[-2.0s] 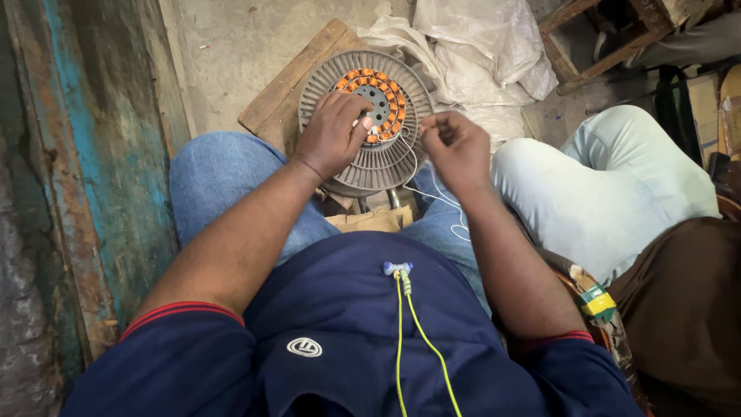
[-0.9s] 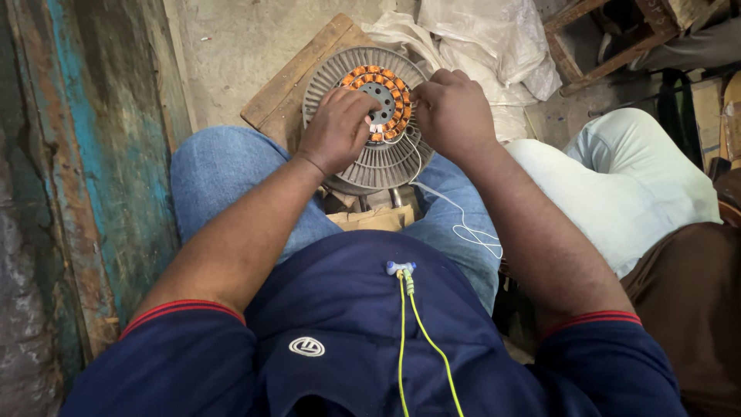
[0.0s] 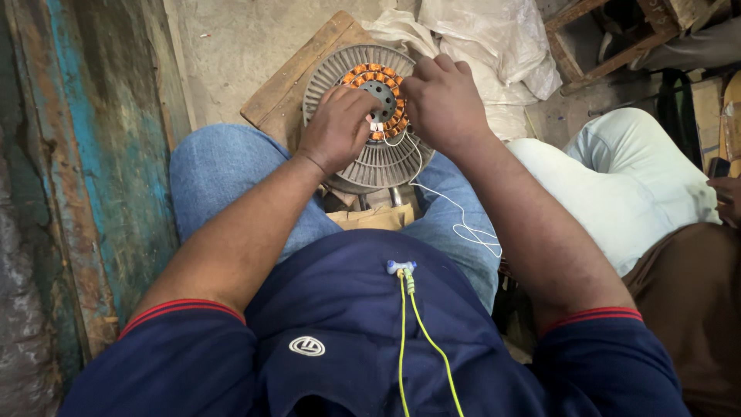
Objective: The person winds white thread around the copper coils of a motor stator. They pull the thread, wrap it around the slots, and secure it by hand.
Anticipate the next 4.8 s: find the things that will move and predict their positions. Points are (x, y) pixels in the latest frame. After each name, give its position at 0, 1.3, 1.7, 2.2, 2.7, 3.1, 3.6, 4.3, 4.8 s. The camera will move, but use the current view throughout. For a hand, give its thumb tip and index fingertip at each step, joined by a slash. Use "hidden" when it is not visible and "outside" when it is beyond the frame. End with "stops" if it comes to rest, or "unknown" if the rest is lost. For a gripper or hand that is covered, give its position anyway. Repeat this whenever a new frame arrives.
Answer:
left hand: (365, 121)/(377, 108) (368, 125)/(382, 118) stops

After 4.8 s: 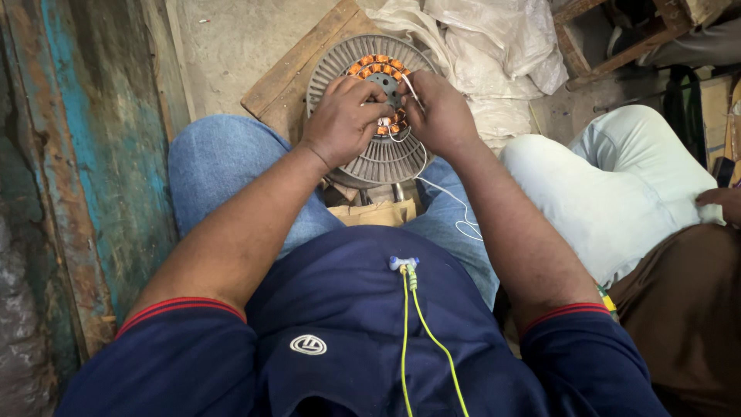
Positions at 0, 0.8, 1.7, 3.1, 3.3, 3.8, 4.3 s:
white thread: (419, 178) (419, 178) (402, 135) (423, 175) stops
right hand: (407, 99)/(407, 89) (403, 102)/(404, 92) (415, 134)/(398, 120) (406, 94)/(404, 83) (406, 96)/(405, 82) (403, 94)/(400, 81) (400, 95)/(398, 77)

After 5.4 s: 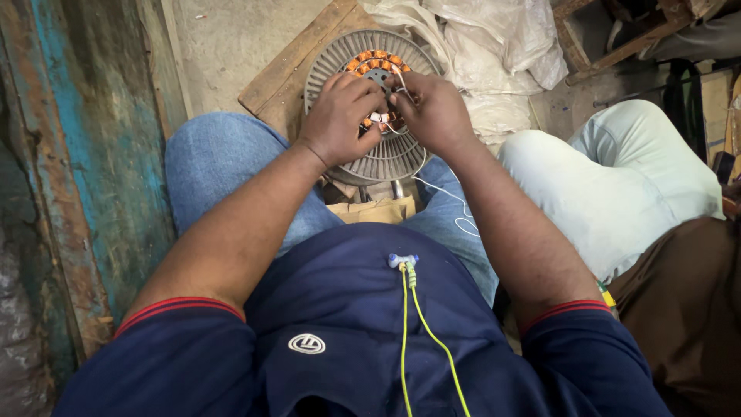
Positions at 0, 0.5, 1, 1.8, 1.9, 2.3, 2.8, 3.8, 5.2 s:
white thread: (417, 177) (400, 132) (397, 124) (400, 131) (394, 129) (416, 178) (414, 176) (413, 177) (397, 98)
right hand: (395, 98)/(393, 81) (404, 132)/(415, 118) (405, 127)/(411, 121) (404, 137)/(412, 134) (398, 135)/(407, 131) (394, 106)/(404, 97) (389, 97)/(396, 88) (396, 97)/(399, 86) (388, 142)/(392, 137)

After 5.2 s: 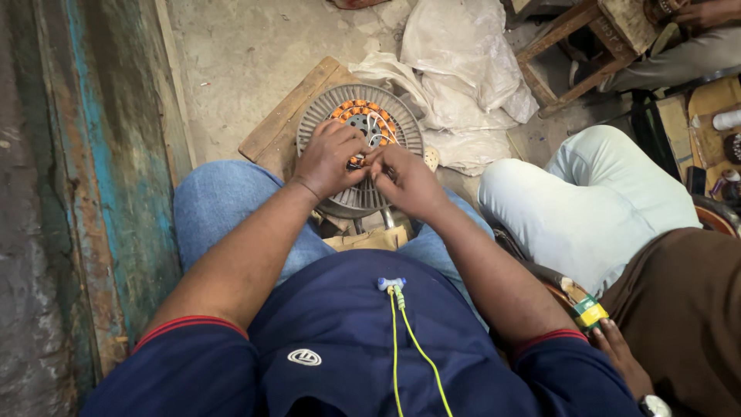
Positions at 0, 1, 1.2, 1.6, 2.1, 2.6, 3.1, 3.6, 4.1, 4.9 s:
white thread: (377, 134) (423, 211) (433, 221) (459, 218) (477, 217) (468, 212) (475, 218) (453, 241) (450, 253) (434, 203)
right hand: (373, 173)/(377, 169) (459, 273)/(458, 274) (512, 309)/(507, 308) (598, 355)/(581, 342) (594, 350)/(571, 338) (592, 349)/(570, 339) (592, 346)/(570, 332) (593, 349)/(570, 339) (492, 288)/(491, 283) (467, 232)/(469, 224)

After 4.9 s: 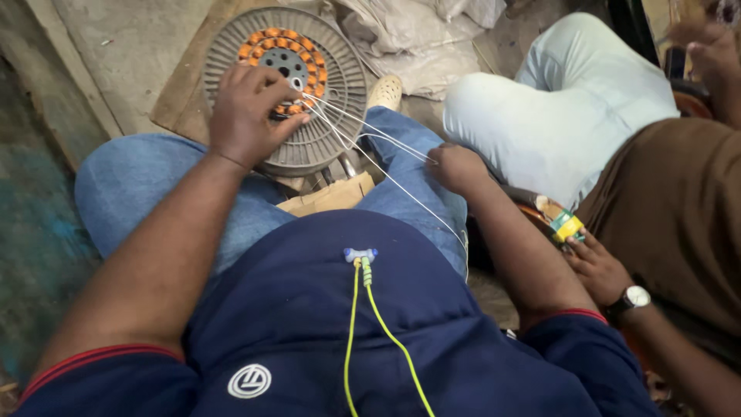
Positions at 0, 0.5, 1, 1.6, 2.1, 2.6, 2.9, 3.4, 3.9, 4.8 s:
white thread: (394, 141) (387, 148) (351, 153) (325, 126) (338, 168) (313, 167) (313, 167) (271, 127) (315, 99) (307, 120)
right hand: (428, 168)/(430, 159) (540, 54)/(544, 44) (384, 1)/outside (335, 143)/(330, 127) (444, 221)/(436, 212) (496, 115)/(511, 66) (369, 135)/(372, 106) (329, 137)/(335, 131) (569, 64)/(585, 56) (366, 129)/(365, 124)

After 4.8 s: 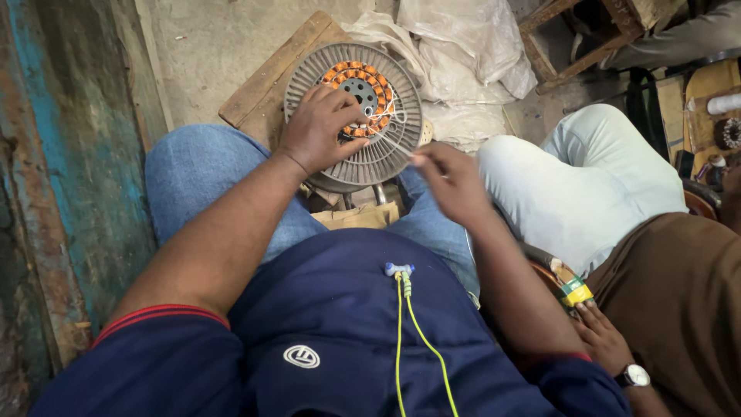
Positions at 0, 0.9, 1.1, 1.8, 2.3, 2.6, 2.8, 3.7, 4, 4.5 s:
white thread: (399, 147) (411, 136) (395, 131) (428, 186) (410, 151) (396, 147) (381, 147) (388, 140) (388, 145) (394, 149)
right hand: (420, 161)/(418, 156) (404, 165)/(424, 122) (372, 166)/(397, 116) (465, 218)/(453, 221) (410, 178)/(414, 140) (373, 168)/(377, 141) (379, 163)/(377, 147) (390, 150)/(384, 150) (388, 159)/(380, 155) (389, 160)/(381, 159)

